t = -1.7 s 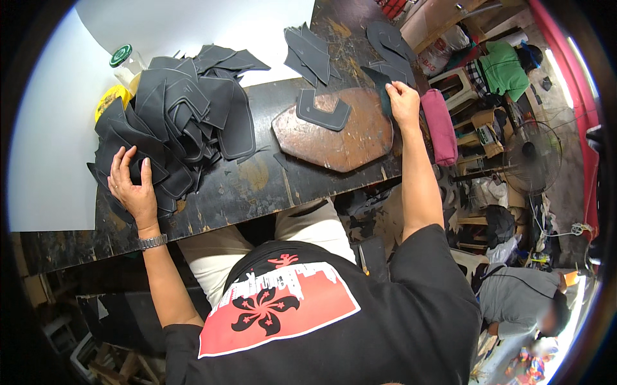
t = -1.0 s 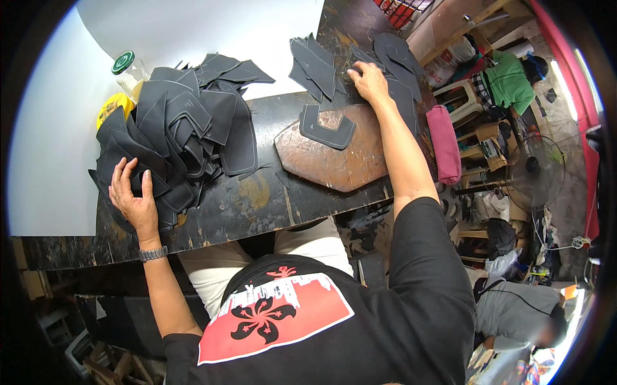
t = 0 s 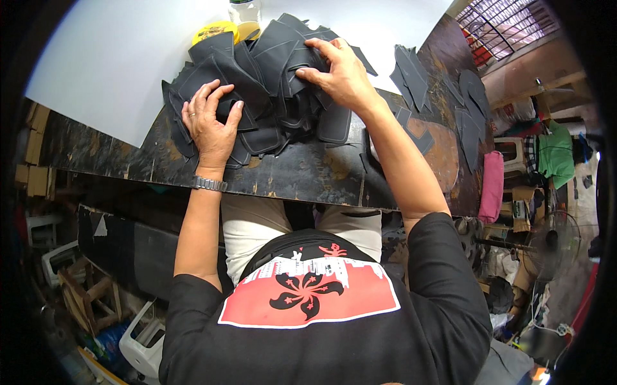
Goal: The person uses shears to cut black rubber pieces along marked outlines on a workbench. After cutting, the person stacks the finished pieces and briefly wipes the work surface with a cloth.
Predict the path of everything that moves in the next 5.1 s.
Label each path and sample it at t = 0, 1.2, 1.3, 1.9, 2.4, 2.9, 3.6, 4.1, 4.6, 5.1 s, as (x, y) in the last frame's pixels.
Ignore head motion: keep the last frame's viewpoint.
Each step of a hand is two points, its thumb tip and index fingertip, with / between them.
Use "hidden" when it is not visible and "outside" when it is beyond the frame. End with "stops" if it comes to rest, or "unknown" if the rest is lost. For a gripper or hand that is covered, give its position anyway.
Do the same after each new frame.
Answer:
U-shaped black rubber piece: (302, 60) (407, 132) stops
large angular black rubber piece: hidden hidden (335, 68) (368, 82) (413, 64) (446, 115) (400, 129) (375, 138) (375, 141) (367, 144)
left hand: (240, 104)/(230, 89) (238, 105)/(230, 89) (239, 104)/(230, 90) (239, 102)/(230, 87) (237, 102)/(229, 88) (234, 102)/(226, 87) (297, 125)/(299, 108) (327, 134)/(323, 112) (334, 145)/(334, 119) (332, 153)/(335, 129)
right hand: (301, 72)/(311, 45) (350, 95)/(357, 83) (330, 77)/(335, 72) (389, 81)/(393, 73) (430, 76)/(435, 72) (461, 125)/(467, 121) (428, 135)/(432, 128) (398, 137)/(402, 128) (401, 141)/(404, 129) (393, 134)/(398, 122)

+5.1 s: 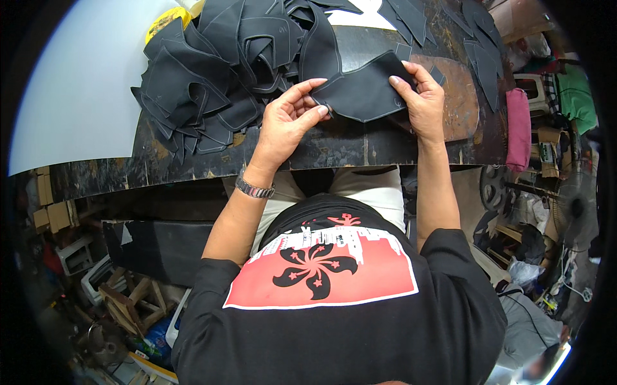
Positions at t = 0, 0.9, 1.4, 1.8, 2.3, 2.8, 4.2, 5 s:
large angular black rubber piece: (363, 91) (366, 91) (367, 91) (366, 91) (367, 89) (360, 101) (360, 106) (360, 117)
right hand: (393, 76)/(398, 60) (414, 66)/(401, 60) (414, 66)/(401, 61) (414, 67)/(401, 62) (407, 74)/(406, 62) (390, 96)/(393, 74) (376, 124)/(370, 106) (377, 133)/(368, 119)

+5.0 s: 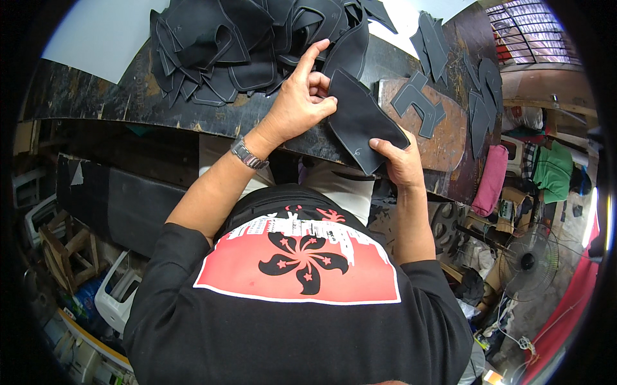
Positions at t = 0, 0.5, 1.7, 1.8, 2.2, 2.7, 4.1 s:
large angular black rubber piece: (363, 121) (358, 125) (359, 121) (359, 121) (359, 121) (361, 142) (414, 317)
left hand: (331, 101)/(326, 43) (332, 94)/(327, 43) (326, 80)/(338, 67) (328, 84)/(338, 65) (332, 93)/(338, 62) (335, 80)/(341, 63) (328, 87)/(339, 74)
right hand: (372, 141)/(368, 127) (371, 144)/(367, 134) (375, 135)/(374, 123) (376, 137)/(375, 125) (375, 139)/(373, 128) (372, 168)/(374, 152) (408, 323)/(410, 322)

